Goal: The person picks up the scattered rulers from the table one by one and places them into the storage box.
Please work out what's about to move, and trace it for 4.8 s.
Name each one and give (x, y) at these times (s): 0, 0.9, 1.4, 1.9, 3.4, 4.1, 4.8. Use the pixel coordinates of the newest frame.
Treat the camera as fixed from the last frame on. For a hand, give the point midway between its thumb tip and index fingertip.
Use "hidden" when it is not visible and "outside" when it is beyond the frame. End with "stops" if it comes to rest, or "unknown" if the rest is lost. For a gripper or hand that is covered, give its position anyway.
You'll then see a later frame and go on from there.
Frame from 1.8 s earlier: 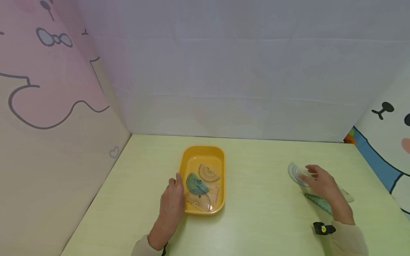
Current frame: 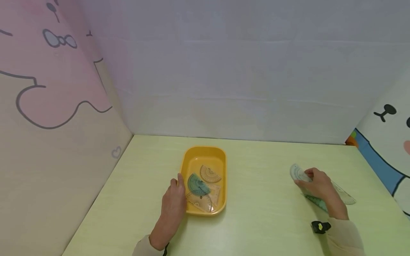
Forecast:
clear plastic protractor: (299, 174) (299, 176) (299, 177) (296, 176) (287, 171) (282, 167) (271, 164)
right hand: (302, 176) (304, 174) (305, 174) (302, 172) (292, 168) (286, 164) (276, 161)

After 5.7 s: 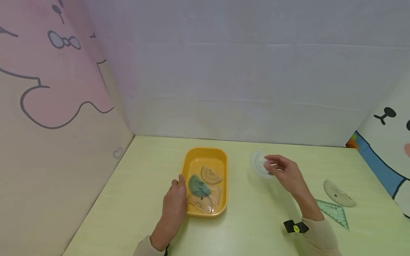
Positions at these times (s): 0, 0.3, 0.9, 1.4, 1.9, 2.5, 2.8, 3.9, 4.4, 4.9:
clear plastic protractor: (260, 164) (257, 164) (249, 163) (243, 164) (236, 164) (231, 163) (228, 164) (216, 164) (208, 162) (201, 165)
right hand: (264, 161) (261, 162) (253, 161) (247, 161) (240, 162) (233, 161) (231, 162) (219, 162) (211, 162) (203, 163)

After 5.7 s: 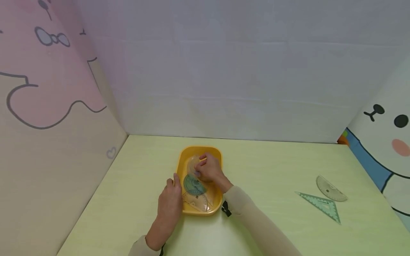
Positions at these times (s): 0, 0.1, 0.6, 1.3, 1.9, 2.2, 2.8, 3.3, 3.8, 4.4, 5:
right hand: (196, 164) (197, 164) (198, 165) (197, 168) (196, 167) (195, 167) (197, 166) (203, 163) (209, 163) (218, 163) (225, 166)

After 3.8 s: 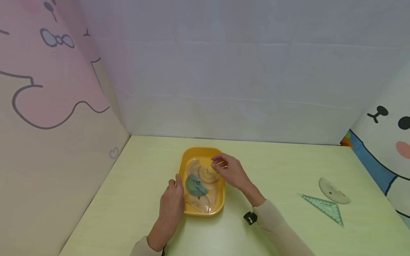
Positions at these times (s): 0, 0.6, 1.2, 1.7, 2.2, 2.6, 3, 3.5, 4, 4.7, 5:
right hand: (211, 164) (220, 164) (227, 167) (233, 169) (241, 169) (247, 171) (251, 173) (260, 175) (269, 177) (282, 179) (287, 180)

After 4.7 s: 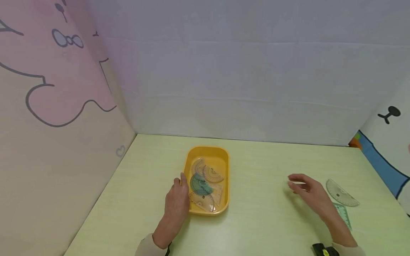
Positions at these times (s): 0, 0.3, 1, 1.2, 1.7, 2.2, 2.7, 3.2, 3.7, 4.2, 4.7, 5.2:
green triangle ruler: (341, 212) (341, 212) (341, 212) (341, 212) (341, 212) (341, 212) (334, 208) (329, 208) (328, 208) (328, 209) (328, 211) (323, 211)
right hand: (287, 180) (293, 181) (306, 184) (312, 185) (324, 192) (332, 199) (331, 206) stops

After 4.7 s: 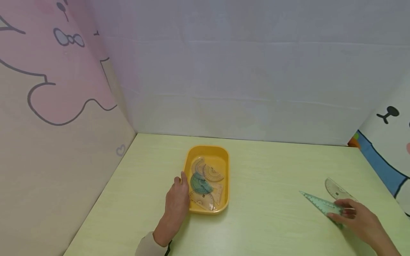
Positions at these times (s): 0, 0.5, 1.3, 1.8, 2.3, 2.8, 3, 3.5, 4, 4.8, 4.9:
green triangle ruler: (327, 207) (323, 207) (314, 198) (305, 190) (297, 181) (287, 175) (283, 174) (274, 170) (267, 168) (256, 163) (254, 162)
right hand: (330, 209) (329, 206) (322, 197) (312, 192) (305, 185) (295, 179) (291, 177) (283, 174) (274, 170) (263, 166) (261, 166)

